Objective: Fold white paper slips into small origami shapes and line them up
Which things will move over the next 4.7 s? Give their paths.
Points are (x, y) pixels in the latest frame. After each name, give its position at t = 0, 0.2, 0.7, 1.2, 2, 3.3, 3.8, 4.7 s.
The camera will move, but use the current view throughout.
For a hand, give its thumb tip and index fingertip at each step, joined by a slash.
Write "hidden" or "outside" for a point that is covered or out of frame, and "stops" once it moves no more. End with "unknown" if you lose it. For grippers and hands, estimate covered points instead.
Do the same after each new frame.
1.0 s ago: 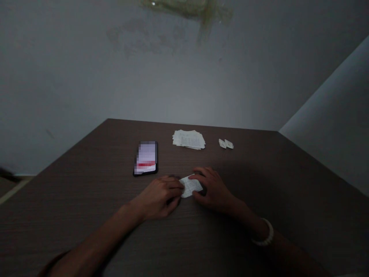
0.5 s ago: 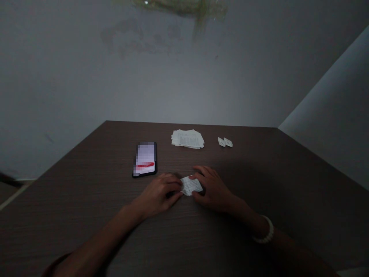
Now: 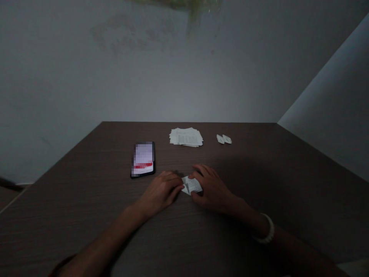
right hand: (194, 194)/(190, 179) (194, 193)/(190, 179) (192, 192)/(190, 179) (191, 193)/(189, 179) (191, 194)/(186, 183) (187, 187)/(187, 186) (189, 194)/(189, 184) (197, 196)/(188, 198)

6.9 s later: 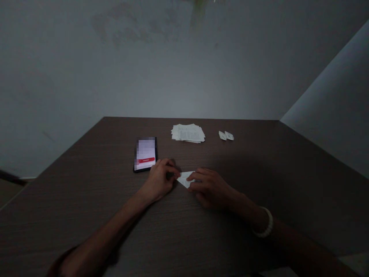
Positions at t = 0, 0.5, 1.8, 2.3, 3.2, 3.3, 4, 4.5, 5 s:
left hand: (174, 176)/(180, 177) (174, 176)/(179, 178) (174, 176)/(180, 177) (184, 180)/(179, 177) (186, 189)/(188, 182) (186, 189)/(188, 179) (185, 186)/(187, 184) (186, 186)/(187, 182) (184, 185)/(191, 182)
right hand: (199, 193)/(192, 193) (198, 196)/(182, 187) (199, 193)/(191, 196) (201, 192)/(190, 194) (203, 188)/(192, 184) (203, 188)/(192, 185) (200, 188)/(192, 185) (196, 188)/(192, 189) (197, 183)/(192, 184)

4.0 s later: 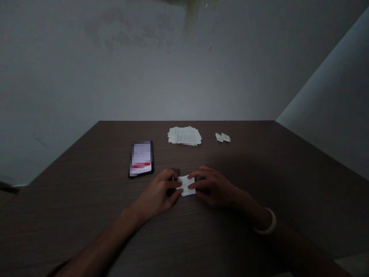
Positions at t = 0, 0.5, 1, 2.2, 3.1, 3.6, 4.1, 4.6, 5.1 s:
left hand: (182, 191)/(184, 189) (183, 191)/(184, 187) (181, 190)/(188, 187) (174, 199)/(188, 200) stops
right hand: (198, 193)/(189, 190) (193, 193)/(189, 194) (194, 188)/(189, 188) (188, 185)/(185, 180) (190, 184)/(184, 178) (186, 182)/(190, 183) (189, 184)/(192, 183) stops

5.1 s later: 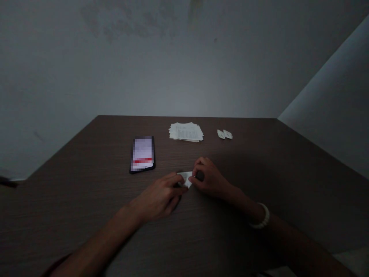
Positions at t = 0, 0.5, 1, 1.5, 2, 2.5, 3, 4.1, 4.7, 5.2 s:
left hand: (178, 195)/(190, 195) (179, 195)/(189, 196) (180, 195)/(184, 201) (181, 197)/(189, 200) (180, 198)/(187, 200) (178, 200)/(186, 201) (177, 199)/(186, 201) (178, 198)/(187, 200) (179, 184)/(186, 185) (181, 183)/(184, 175)
right hand: (191, 179)/(194, 178) (192, 179)/(195, 173) (198, 192)/(190, 194) (198, 191)/(192, 192) (199, 193)/(190, 195) (202, 181)/(199, 181) (200, 190)/(190, 190) (202, 181)/(196, 179) (194, 183)/(193, 180) (190, 181)/(188, 172)

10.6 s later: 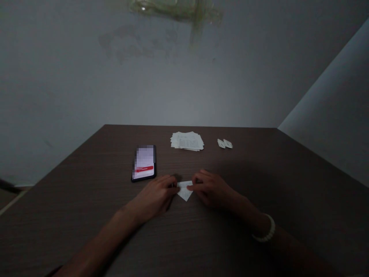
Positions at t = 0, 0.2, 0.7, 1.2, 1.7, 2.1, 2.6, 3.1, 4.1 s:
left hand: (173, 194)/(181, 195) (171, 196)/(177, 197) (172, 195)/(173, 200) (172, 195)/(173, 198) (176, 192)/(173, 197) (178, 191)/(177, 190) (179, 192)/(179, 190) (179, 190)/(179, 190) (177, 193)/(177, 198)
right hand: (197, 190)/(187, 190) (195, 193)/(190, 192) (186, 193)/(185, 192) (200, 190)/(190, 189) (197, 189)/(198, 189) (190, 194)/(193, 189) (190, 193)/(191, 188) (189, 192)/(190, 189) (197, 191)/(190, 192)

